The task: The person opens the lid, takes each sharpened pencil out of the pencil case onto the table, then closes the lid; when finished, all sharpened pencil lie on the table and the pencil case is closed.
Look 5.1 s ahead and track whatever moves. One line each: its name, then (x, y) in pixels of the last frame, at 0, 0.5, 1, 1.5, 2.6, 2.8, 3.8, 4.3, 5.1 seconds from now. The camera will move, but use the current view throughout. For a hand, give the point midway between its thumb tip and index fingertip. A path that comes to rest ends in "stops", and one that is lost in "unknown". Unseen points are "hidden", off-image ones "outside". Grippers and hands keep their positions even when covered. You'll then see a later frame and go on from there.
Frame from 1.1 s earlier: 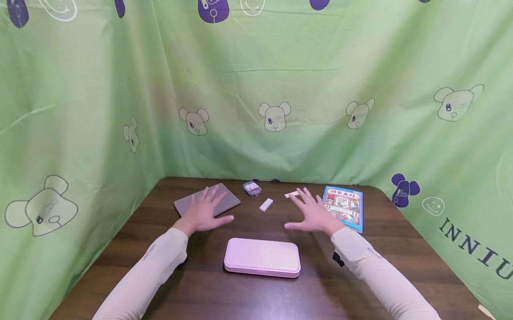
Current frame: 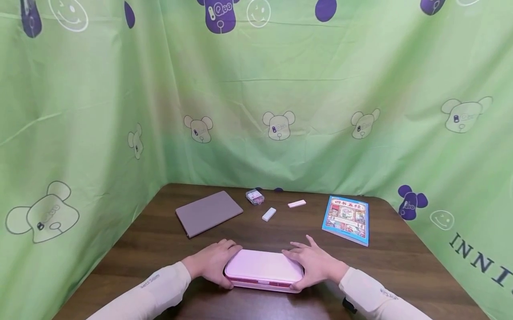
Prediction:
pink pencil case: (264, 270) (264, 266) (265, 257) stops
dark red pencil: hidden (263, 257) (263, 257) (263, 257) (263, 253) (264, 252) (275, 247) (296, 244) (326, 245)
left hand: (242, 270) (236, 261) stops
right hand: (290, 273) (294, 251) (293, 230) (296, 228) (294, 267) (295, 266) (304, 255) (325, 253) (362, 259)

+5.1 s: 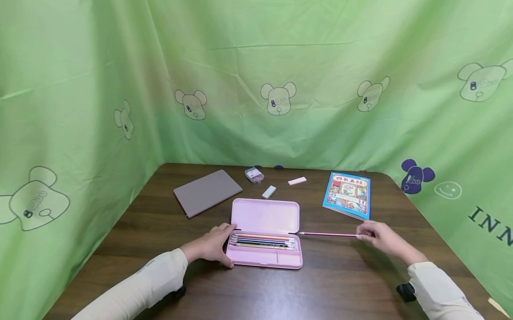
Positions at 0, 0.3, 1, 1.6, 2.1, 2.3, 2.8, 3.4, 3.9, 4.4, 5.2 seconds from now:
yellow pencil: (261, 245) (261, 245) (261, 245) (261, 245) (261, 245) (261, 245) (261, 245) (261, 245) (265, 244) (265, 242) (283, 233)
right hand: (363, 240) (365, 241) (365, 243) (349, 238) (330, 237) (322, 237) (303, 240) (294, 249) (293, 247) (296, 243) (315, 236)

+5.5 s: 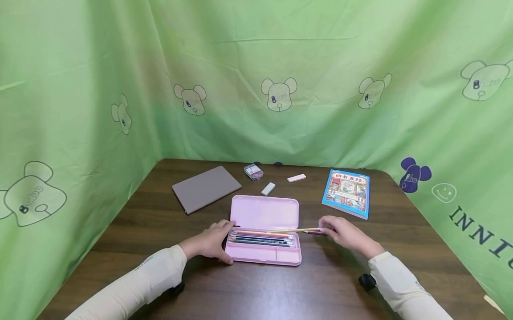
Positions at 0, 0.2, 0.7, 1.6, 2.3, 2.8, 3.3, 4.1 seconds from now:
yellow pencil: (295, 230) (308, 231) (328, 236) (332, 240) (326, 236) stops
right hand: (326, 234) (336, 235) (361, 241) (364, 245) (350, 241) (332, 240) (311, 237) (293, 244)

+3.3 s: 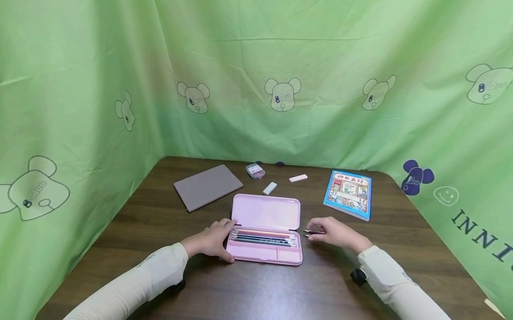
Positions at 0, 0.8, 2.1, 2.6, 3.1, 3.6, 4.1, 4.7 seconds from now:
dark blue pencil: (262, 236) (262, 236) (268, 231) (285, 229) (303, 227) (326, 231) (336, 240) (334, 243)
right hand: (312, 238) (294, 244) (297, 237) (316, 235) (333, 236) (358, 243) (371, 252) (369, 251)

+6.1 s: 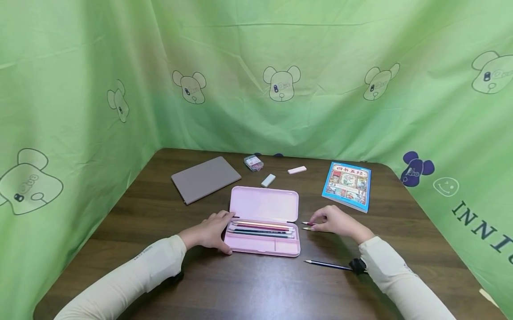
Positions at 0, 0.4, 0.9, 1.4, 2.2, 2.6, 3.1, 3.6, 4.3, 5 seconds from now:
dark green pencil: (261, 233) (261, 233) (261, 233) (261, 233) (276, 226) (293, 226) (318, 228) (335, 233) (335, 236) (353, 241)
right hand: (315, 229) (299, 231) (290, 237) (291, 239) (303, 228) (324, 230) (347, 235) (367, 240) (361, 236) (327, 225)

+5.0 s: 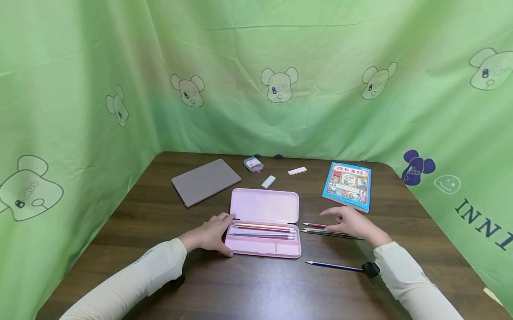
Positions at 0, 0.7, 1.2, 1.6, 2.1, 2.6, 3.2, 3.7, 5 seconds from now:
bright pink pencil: (262, 237) (262, 237) (262, 237) (262, 237) (262, 235) (264, 232) (272, 227) (290, 225) (332, 239)
right hand: (328, 225) (295, 232) (289, 238) (289, 239) (290, 240) (291, 238) (299, 228) (318, 228) (367, 246)

